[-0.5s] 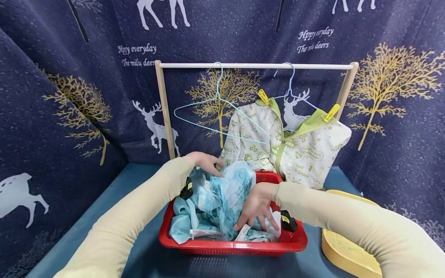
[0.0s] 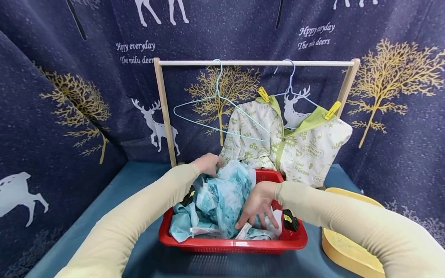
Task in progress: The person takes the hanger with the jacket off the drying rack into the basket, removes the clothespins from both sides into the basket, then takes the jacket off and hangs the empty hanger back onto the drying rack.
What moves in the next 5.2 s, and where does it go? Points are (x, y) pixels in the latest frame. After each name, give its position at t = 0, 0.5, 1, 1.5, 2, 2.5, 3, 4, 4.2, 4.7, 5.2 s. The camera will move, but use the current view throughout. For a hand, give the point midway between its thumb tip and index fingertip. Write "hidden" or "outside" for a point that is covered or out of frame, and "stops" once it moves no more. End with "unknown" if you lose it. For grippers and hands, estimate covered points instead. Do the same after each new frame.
blue tie-dye garment: (221, 198) (222, 197) (221, 197) (221, 200) (222, 203) (229, 203) (235, 207) (238, 213) (237, 213) (229, 215) (228, 215)
left hand: (218, 173) (213, 169) (214, 168) (216, 176) (217, 191) (220, 213) (222, 219) (226, 219) (225, 217) (219, 205) (214, 204)
right hand: (238, 231) (239, 231) (239, 231) (242, 230) (243, 229) (242, 228) (239, 184) (231, 190) (233, 195) (237, 198) (245, 216)

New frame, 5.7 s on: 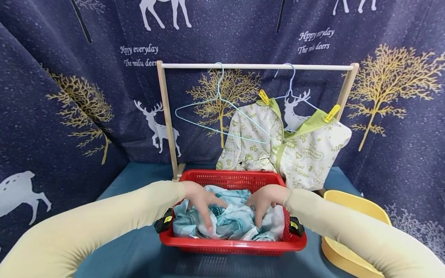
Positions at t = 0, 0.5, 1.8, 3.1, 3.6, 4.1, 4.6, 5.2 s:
left hand: (220, 218) (230, 207) (232, 209) (230, 169) (209, 131) (185, 114) (166, 110) (162, 120)
right hand: (251, 220) (246, 212) (243, 217) (248, 177) (274, 139) (296, 116) (325, 96) (344, 100)

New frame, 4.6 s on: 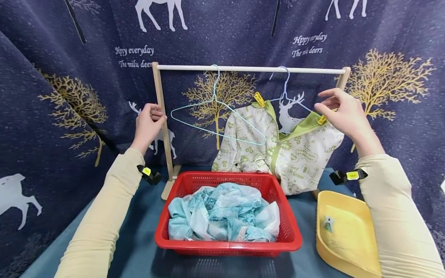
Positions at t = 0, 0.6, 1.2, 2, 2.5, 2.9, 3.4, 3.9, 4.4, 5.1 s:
white and green jacket: (279, 149) (279, 149) (278, 149) (274, 150) (272, 149) (269, 147) (265, 144) (271, 145) (274, 154) (279, 160)
lavender-blue hanger: (285, 97) (285, 97) (284, 96) (283, 97) (282, 96) (275, 95) (266, 89) (280, 90) (287, 101) (283, 125)
yellow clothespin: (323, 120) (323, 120) (323, 120) (321, 119) (319, 120) (314, 114) (309, 103) (322, 110) (327, 122) (332, 135)
yellow clothespin: (259, 100) (259, 100) (259, 100) (258, 99) (256, 98) (250, 98) (242, 94) (253, 93) (261, 101) (258, 130)
left hand: (161, 112) (158, 122) (160, 124) (161, 127) stops
right hand: (318, 99) (337, 103) (333, 120) (329, 125) (330, 129) (325, 120) (319, 109) (330, 115) (337, 130) (337, 140)

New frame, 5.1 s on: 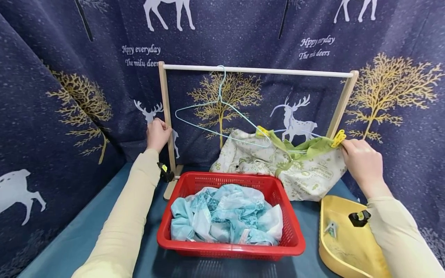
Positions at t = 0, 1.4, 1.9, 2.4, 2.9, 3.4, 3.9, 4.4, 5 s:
white and green jacket: (284, 162) (285, 167) (273, 162) (264, 157) (260, 149) (258, 156) (255, 172) (242, 184) (246, 188)
lavender-blue hanger: (289, 127) (274, 150) (268, 131) (261, 118) (257, 99) (249, 109) (245, 142) (234, 167) (235, 172)
yellow clothespin: (339, 139) (327, 151) (320, 137) (317, 122) (316, 102) (315, 110) (309, 142) (291, 169) (284, 186)
yellow clothespin: (263, 131) (250, 156) (236, 140) (229, 130) (226, 113) (215, 126) (210, 156) (202, 178) (202, 176)
right hand: (343, 144) (333, 156) (324, 142) (322, 126) (322, 104) (321, 113) (315, 146) (296, 176) (288, 195)

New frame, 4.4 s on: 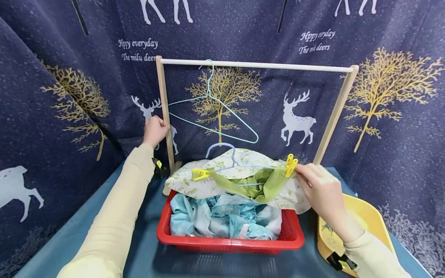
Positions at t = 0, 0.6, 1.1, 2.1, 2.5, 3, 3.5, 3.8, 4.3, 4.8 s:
yellow clothespin: (291, 165) (283, 182) stops
left hand: (164, 126) (164, 127) (164, 128) (165, 127) (165, 127) (165, 127) (162, 127) (166, 133) (176, 162) (182, 179)
right hand: (295, 172) (287, 191) stops

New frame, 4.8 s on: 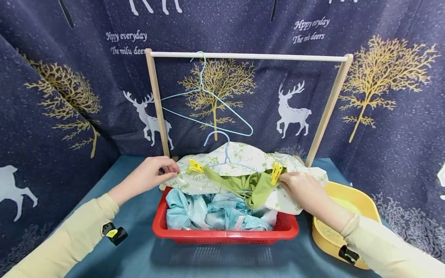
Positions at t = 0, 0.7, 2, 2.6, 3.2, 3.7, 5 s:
yellow clothespin: (276, 174) (277, 174) (277, 175) (279, 177) (288, 169) (316, 168) (357, 177)
right hand: (281, 185) (280, 185) (281, 172) (288, 175) (298, 166) (327, 166) (373, 159)

